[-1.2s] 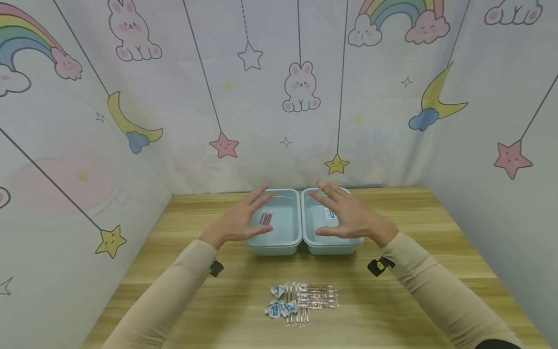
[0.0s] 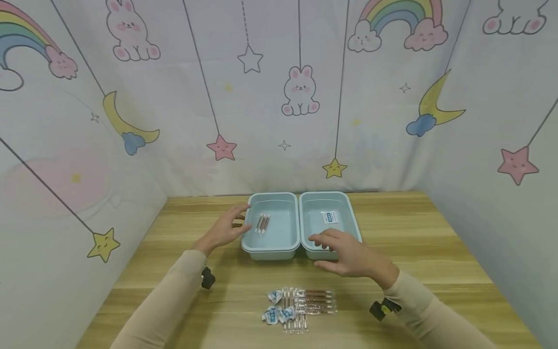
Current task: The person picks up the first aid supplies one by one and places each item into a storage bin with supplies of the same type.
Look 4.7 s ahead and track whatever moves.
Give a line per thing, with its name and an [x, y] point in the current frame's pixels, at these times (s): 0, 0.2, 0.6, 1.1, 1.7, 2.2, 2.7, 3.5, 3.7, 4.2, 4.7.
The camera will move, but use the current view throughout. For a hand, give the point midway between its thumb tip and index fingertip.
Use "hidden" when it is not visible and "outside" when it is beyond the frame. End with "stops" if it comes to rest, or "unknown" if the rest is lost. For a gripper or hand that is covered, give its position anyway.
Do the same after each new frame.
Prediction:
clear pack of brown iodine swabs: [316, 302] [316, 302] [316, 302] [316, 302] [316, 302] [313, 302] [313, 302] [319, 301] [320, 298] [320, 293] [318, 287]
right hand: [306, 251] [310, 258] [312, 266] [310, 280] [312, 287] [314, 292] [317, 296] [321, 299] [321, 297] [321, 292] [320, 287]

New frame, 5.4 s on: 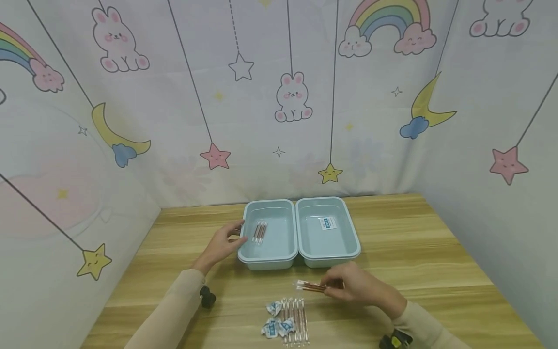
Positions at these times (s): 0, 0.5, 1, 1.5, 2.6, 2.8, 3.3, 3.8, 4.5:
clear pack of brown iodine swabs: [315, 288] [308, 279] [304, 268] [303, 253] [297, 238] [295, 237] [289, 234] [284, 232] [278, 231]
right hand: [317, 287] [314, 280] [310, 272] [310, 256] [303, 243] [301, 241] [295, 239] [290, 236] [283, 236]

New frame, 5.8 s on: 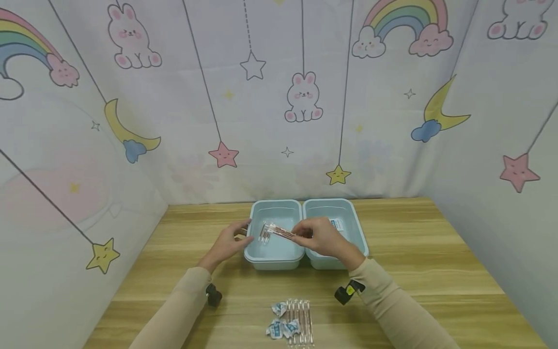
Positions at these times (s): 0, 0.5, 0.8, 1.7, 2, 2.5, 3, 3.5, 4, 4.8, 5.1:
clear pack of brown iodine swabs: [282, 233] [281, 234] [278, 237] [275, 253] stops
right hand: [287, 237] [285, 238] [284, 237] [287, 238] [288, 240] [289, 253] [289, 262] [291, 270] [292, 277] [292, 286] [291, 289]

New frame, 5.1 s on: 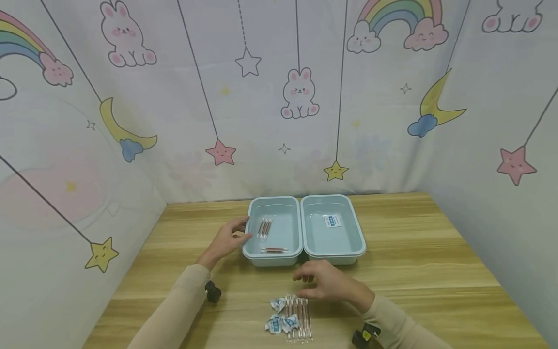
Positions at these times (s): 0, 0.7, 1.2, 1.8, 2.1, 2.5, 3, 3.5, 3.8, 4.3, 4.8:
clear pack of brown iodine swabs: [298, 318] [298, 318] [298, 318] [298, 318] [299, 318] [300, 318] [301, 320] [303, 321] [298, 318] [297, 317] [294, 308]
right hand: [291, 284] [291, 288] [292, 291] [291, 297] [292, 300] [292, 303] [293, 305] [297, 305] [299, 303] [298, 303] [296, 297]

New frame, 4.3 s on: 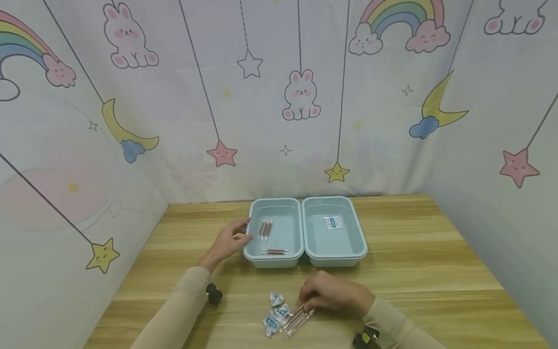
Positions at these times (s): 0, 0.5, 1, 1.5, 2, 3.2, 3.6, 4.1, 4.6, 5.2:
clear pack of brown iodine swabs: [298, 320] [295, 310] [294, 303] [293, 298] [292, 291] [290, 277] [287, 270] [285, 262] [285, 255] [283, 249]
right hand: [299, 306] [298, 299] [299, 291] [300, 286] [299, 282] [298, 271] [296, 266] [294, 259] [293, 254] [292, 248]

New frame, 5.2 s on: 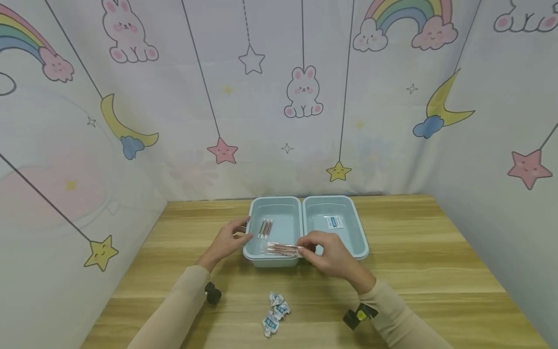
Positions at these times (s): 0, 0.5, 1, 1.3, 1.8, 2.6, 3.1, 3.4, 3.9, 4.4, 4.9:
clear pack of brown iodine swabs: [283, 249] [283, 242] [283, 239] [283, 237] [284, 235] [284, 231] stops
right hand: [292, 248] [292, 242] [292, 239] [292, 237] [292, 235] [293, 231] [292, 229] [291, 229] stops

